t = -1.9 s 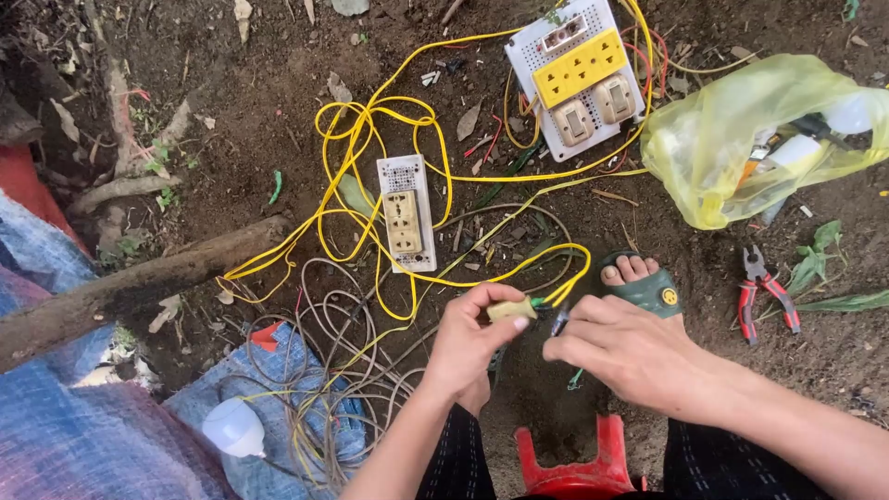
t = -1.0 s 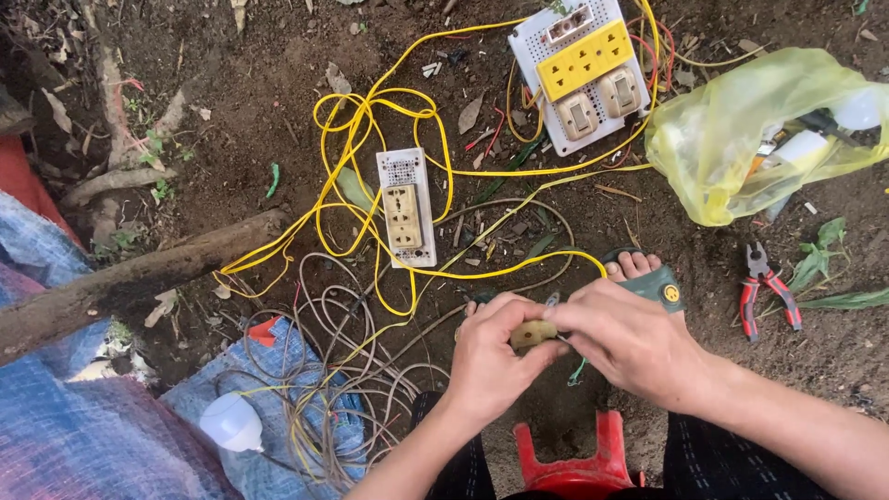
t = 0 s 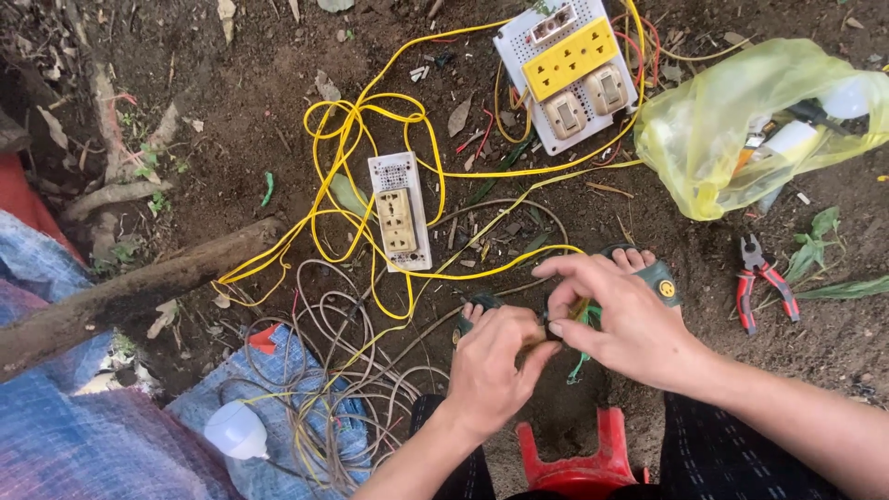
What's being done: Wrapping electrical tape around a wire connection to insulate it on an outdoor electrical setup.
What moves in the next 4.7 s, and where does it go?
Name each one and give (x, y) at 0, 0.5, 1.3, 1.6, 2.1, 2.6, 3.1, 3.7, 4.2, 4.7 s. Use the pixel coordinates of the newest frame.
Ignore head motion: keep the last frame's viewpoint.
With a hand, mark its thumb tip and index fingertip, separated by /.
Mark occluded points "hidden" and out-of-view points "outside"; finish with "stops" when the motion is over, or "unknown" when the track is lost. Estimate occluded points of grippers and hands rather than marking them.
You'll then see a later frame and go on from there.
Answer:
beige plug with yellow wires: (535, 328) (501, 325) (528, 325) (520, 315) (521, 319) (483, 314) (470, 309) (475, 326) stops
black electrical tape roll: (547, 319) (529, 293) (493, 302) (495, 294) (508, 275) (509, 299) (530, 342) (550, 341) (545, 338) (529, 304)
left hand: (555, 342)/(535, 339) (526, 328)/(511, 307) (547, 344)/(541, 329) (534, 330)/(528, 320) (530, 327)/(524, 318) (506, 325)/(489, 282) (485, 307)/(484, 286) (494, 330)/(489, 302) (514, 330)/(504, 309) (505, 327)/(503, 303)
right hand: (557, 323)/(536, 275) (575, 312)/(568, 304) (506, 303)/(552, 319) (499, 280)/(518, 298) (502, 252)/(507, 271) (506, 331)/(529, 322) (525, 383)/(552, 360) (551, 355)/(559, 348) (540, 346)/(562, 343) (546, 338)/(554, 319)

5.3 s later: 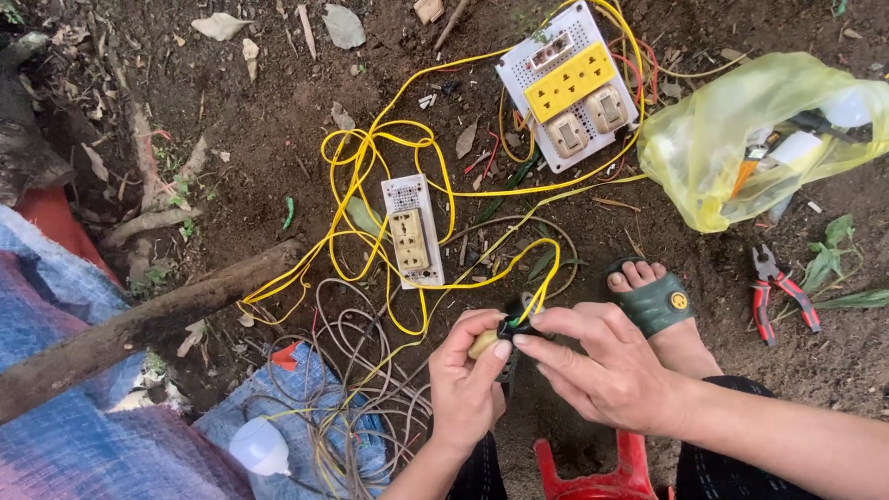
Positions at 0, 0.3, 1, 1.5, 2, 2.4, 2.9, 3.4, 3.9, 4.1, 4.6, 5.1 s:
beige plug with yellow wires: (488, 340) (491, 347) (498, 350) (503, 351) (487, 333) (493, 330) (498, 331) (514, 336) (526, 329) (511, 322) (489, 296) (497, 307)
black electrical tape roll: (528, 317) (541, 327) (546, 332) (547, 325) (544, 323) (537, 331) (511, 299) (524, 294) (529, 291) (522, 297) (537, 326) (547, 327)
left hand: (505, 344)/(505, 321) (516, 350)/(513, 328) (528, 356)/(522, 333) (532, 358)/(526, 338) (509, 336)/(503, 313) (505, 330)/(510, 315) (516, 339)/(489, 300) (537, 343)/(528, 317) (539, 334)/(512, 307) (529, 327)/(497, 301) (503, 298)/(499, 277) (507, 311)/(509, 285)
right hand: (545, 359)/(521, 337) (550, 364)/(541, 345) (552, 352)/(550, 352) (549, 348)/(535, 340) (550, 348)/(547, 310) (543, 338)/(540, 328) (539, 325)/(533, 307) (536, 304)/(536, 265) (529, 304)/(515, 257) (526, 314)/(515, 265) (539, 356)/(542, 316) (544, 340)/(572, 349)

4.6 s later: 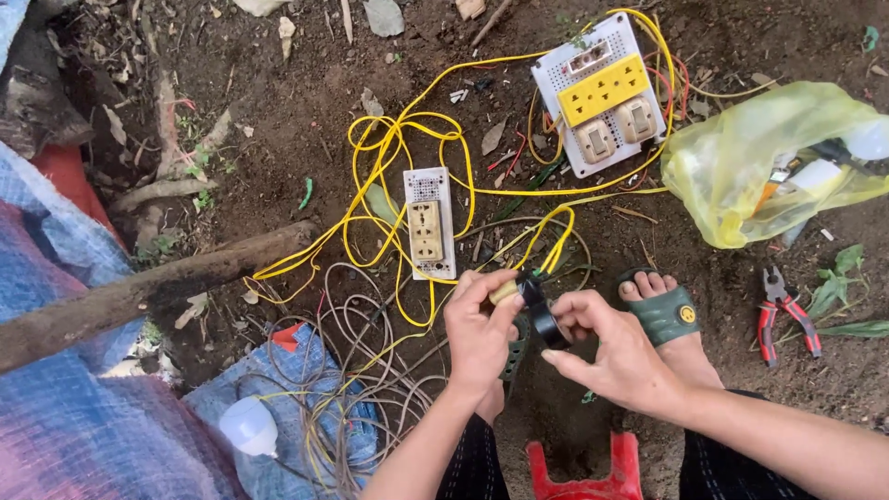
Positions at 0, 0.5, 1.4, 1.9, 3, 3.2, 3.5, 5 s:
beige plug with yellow wires: (506, 292) (514, 302) (525, 307) (518, 295) (540, 331) (528, 318) (531, 317) (539, 326)
black electrical tape roll: (550, 325) (561, 326) (562, 310) (547, 314) (546, 286) stops
left hand: (519, 294)/(517, 273) (525, 306)/(528, 281) (535, 306)/(528, 284) (515, 305)/(527, 278) (551, 340)/(539, 306) (540, 329)/(535, 299) (548, 328)/(538, 301) (551, 335)/(550, 317)
right hand: (549, 355)/(556, 316) (557, 338)/(584, 349) (554, 317)/(585, 334) (555, 330)/(581, 357) (557, 316)/(560, 297) (577, 316)/(571, 290) (572, 281)/(586, 265) (538, 308)/(523, 288)

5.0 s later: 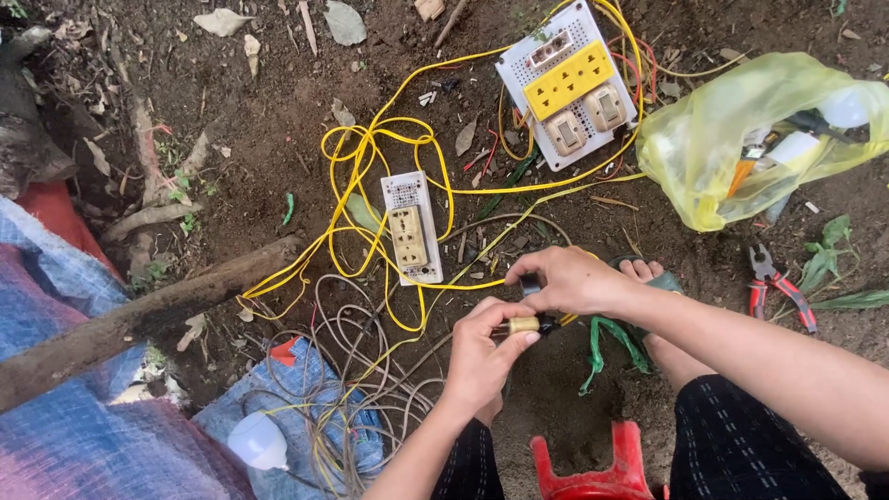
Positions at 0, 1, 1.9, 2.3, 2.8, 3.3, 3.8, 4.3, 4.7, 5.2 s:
beige plug with yellow wires: (524, 325) (500, 304) (500, 310) (497, 313) (503, 321) (504, 334) (503, 339) (482, 322) (493, 325) (501, 317)
black electrical tape roll: (531, 285) (541, 334) (555, 308) (557, 301) (560, 319) (547, 301) (545, 303) (540, 312) (545, 314) (546, 300)
left hand: (536, 334)/(534, 316) (504, 314)/(504, 276) (530, 307)/(523, 274) (522, 308)/(521, 293) (530, 322)/(528, 308) (536, 344)/(520, 326) (535, 347)/(519, 328) (507, 327)/(496, 303) (522, 327)/(512, 313) (519, 310)/(513, 300)
right hand: (523, 307)/(508, 287) (544, 359)/(523, 321) (550, 332)/(561, 324) (551, 324)/(554, 293) (538, 328)/(537, 313) (538, 337)/(528, 317) (535, 332)/(536, 322) (562, 323)/(557, 311) (537, 332)/(527, 312) (523, 338)/(526, 305)

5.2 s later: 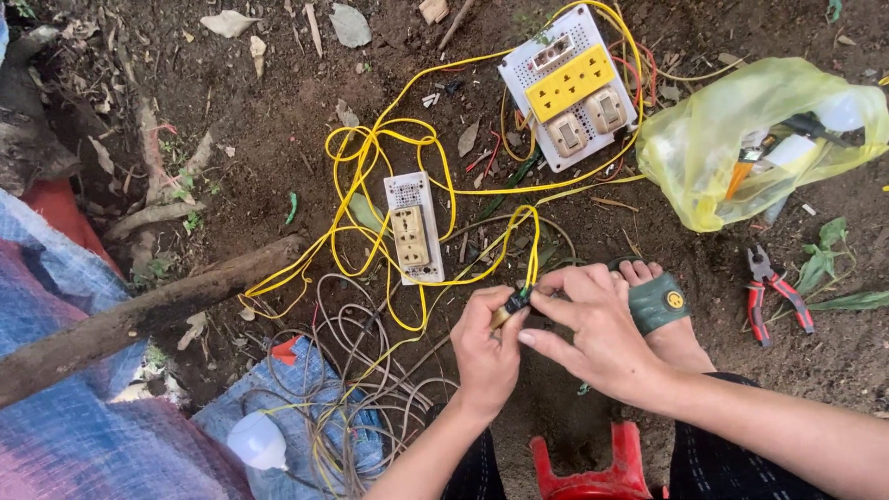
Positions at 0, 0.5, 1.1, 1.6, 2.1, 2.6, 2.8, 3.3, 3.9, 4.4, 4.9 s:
beige plug with yellow wires: (501, 315) (507, 316) (496, 309) (488, 310) (487, 313) (495, 315) (488, 311) (475, 309) (480, 311) (487, 308) (490, 313)
black electrical tape roll: (546, 299) (549, 298) (540, 292) (536, 291) (515, 280) (521, 274) (517, 271) (507, 274) (512, 282) (524, 297) (530, 304)
black-handled knife: (808, 126) (808, 126) (808, 126) (808, 126) (796, 129) (818, 115) (823, 196) (768, 235) (661, 314) (547, 318) (552, 323)
left hand: (520, 309)/(513, 299) (524, 311)/(516, 298) (521, 308)/(515, 285) (516, 309)/(507, 294) (485, 297)/(485, 292) (490, 301)/(493, 298) (482, 296)/(490, 288) (466, 295)/(474, 290) (479, 295)/(482, 297) (496, 300)/(499, 292) (509, 303)/(506, 290)
right hand: (523, 336)/(526, 304) (530, 315)/(536, 304) (538, 307)/(537, 285) (556, 309)/(545, 302) (798, 142)/(791, 124) (813, 141)/(820, 116) (706, 248)/(699, 246) (627, 301)/(609, 274) (646, 331)/(615, 288) (539, 325)/(515, 282) (541, 322)/(519, 297)

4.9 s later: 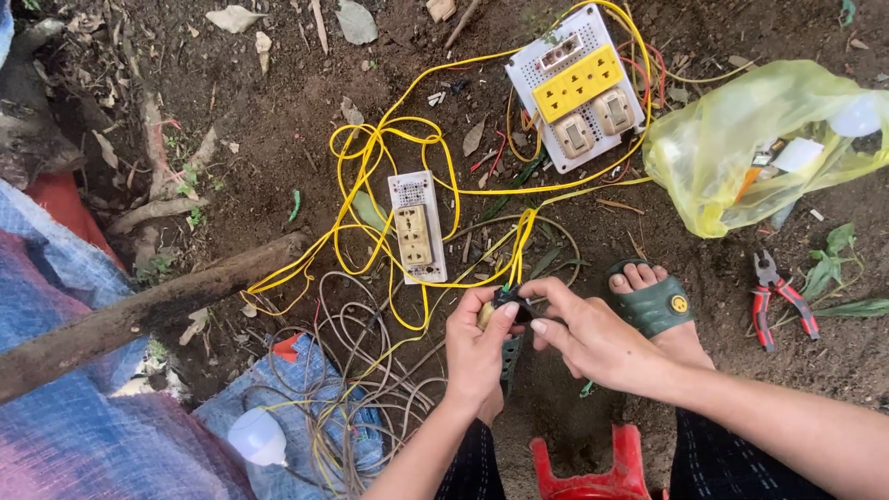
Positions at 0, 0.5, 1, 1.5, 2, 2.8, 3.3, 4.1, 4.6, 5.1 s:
beige plug with yellow wires: (490, 312) (495, 316) (500, 313) (501, 306) (502, 304) (510, 317) (497, 315) (498, 317) (506, 315) (498, 303)
black electrical tape roll: (531, 304) (522, 301) hidden hidden hidden hidden hidden hidden (534, 327) (513, 306)
black-handled knife: (553, 325) (546, 346) (561, 363) (567, 354) (560, 343) (576, 350) (583, 354) (592, 358) hidden hidden
left hand: (510, 303)/(507, 290) (513, 306)/(507, 304) (516, 306)/(514, 307) (512, 298)/(511, 299) (500, 290)/(508, 290) (524, 315)/(518, 304) (517, 311)/(509, 297) (521, 324)/(511, 309) (525, 319)/(517, 300) (507, 292)/(502, 287)
right hand: (542, 323)/(520, 297) (524, 311)/(516, 293) (526, 311)/(519, 290) (526, 307)/(520, 283) (535, 314)/(516, 274) (540, 305)/(521, 291) (534, 305)/(515, 294) (539, 312)/(515, 311) (545, 312)/(527, 292) (515, 313)/(527, 308)

